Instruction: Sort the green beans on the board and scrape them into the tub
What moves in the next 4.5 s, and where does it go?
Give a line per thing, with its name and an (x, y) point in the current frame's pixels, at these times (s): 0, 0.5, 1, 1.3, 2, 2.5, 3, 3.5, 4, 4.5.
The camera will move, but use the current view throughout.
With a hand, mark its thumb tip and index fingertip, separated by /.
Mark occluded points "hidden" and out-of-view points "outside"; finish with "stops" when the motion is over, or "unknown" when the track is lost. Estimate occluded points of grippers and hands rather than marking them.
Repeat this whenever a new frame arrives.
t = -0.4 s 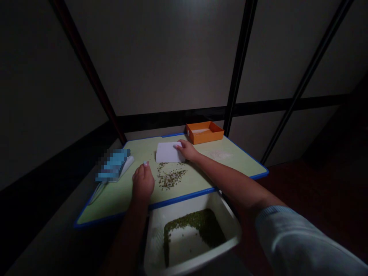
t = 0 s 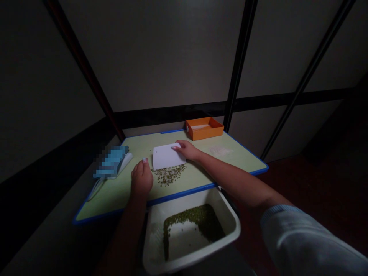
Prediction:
white plastic scraper: (168, 156) (181, 149) (178, 154) (175, 156) (200, 155) (200, 157) (199, 158) (197, 159) (195, 160) (194, 161)
right hand: (168, 148)/(176, 150) (182, 141)/(189, 143) (181, 145)/(187, 148) (177, 147)/(184, 150) (205, 145)/(209, 149) (205, 148)/(210, 151) (203, 148)/(208, 151) (201, 150)/(207, 153) (199, 150)/(205, 153) (198, 151)/(204, 155)

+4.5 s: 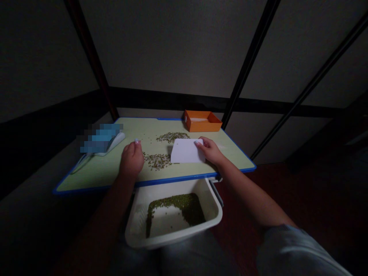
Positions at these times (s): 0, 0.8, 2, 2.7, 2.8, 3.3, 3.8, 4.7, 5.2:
white plastic scraper: (187, 151) (186, 151) (185, 153) (182, 154) (182, 155) (184, 155) (182, 157) (180, 162) (180, 163)
right hand: (194, 142)/(199, 147) (192, 143)/(197, 147) (192, 144)/(197, 148) (189, 146)/(194, 150) (189, 146)/(194, 149) (190, 146)/(196, 150) (187, 149)/(192, 152) (186, 157)/(182, 149) (185, 158)/(182, 152)

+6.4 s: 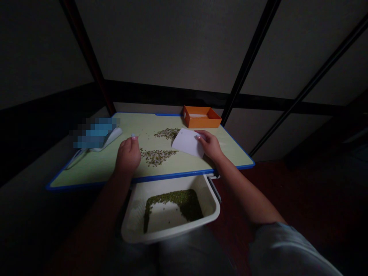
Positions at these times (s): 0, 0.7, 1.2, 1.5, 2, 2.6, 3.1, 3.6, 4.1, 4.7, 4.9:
white plastic scraper: (189, 143) (186, 146) (185, 147) (187, 146) (198, 151) (198, 153) (198, 152) (196, 156) (199, 152) stops
right hand: (195, 136)/(193, 132) (191, 138)/(188, 135) (190, 139)/(187, 137) (193, 138)/(190, 136) (206, 142)/(203, 140) (206, 145)/(204, 143) (208, 144)/(205, 142) (204, 147)/(201, 144) (210, 144)/(207, 141) stops

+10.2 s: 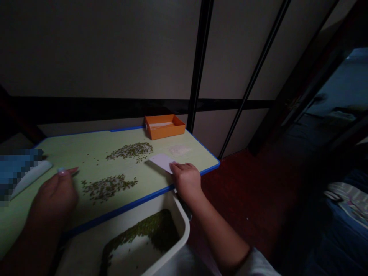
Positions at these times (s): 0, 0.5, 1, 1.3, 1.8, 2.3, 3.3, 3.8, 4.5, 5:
white plastic scraper: (163, 163) (173, 148) (147, 160) (151, 166) (155, 167) (160, 168) (157, 173) (155, 174) (163, 165) (162, 166)
right hand: (172, 172)/(168, 167) (178, 153)/(176, 155) (154, 150)/(159, 154) (156, 153)/(162, 157) (161, 154)/(168, 158) (163, 153)/(171, 157) (161, 159)/(170, 163) (161, 159)/(171, 165) (168, 151)/(174, 156) (167, 152)/(174, 158)

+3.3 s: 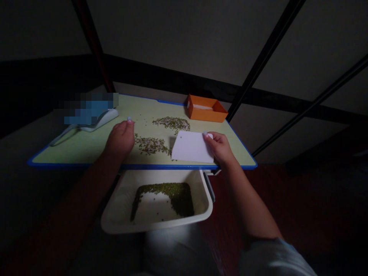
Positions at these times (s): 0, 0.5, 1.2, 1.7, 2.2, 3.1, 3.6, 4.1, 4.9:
right hand: (202, 134)/(205, 142) (203, 134)/(206, 144) (207, 130)/(210, 137) (207, 130)/(210, 139) (205, 132)/(209, 140) (206, 131)/(210, 140) (204, 131)/(207, 140) stops

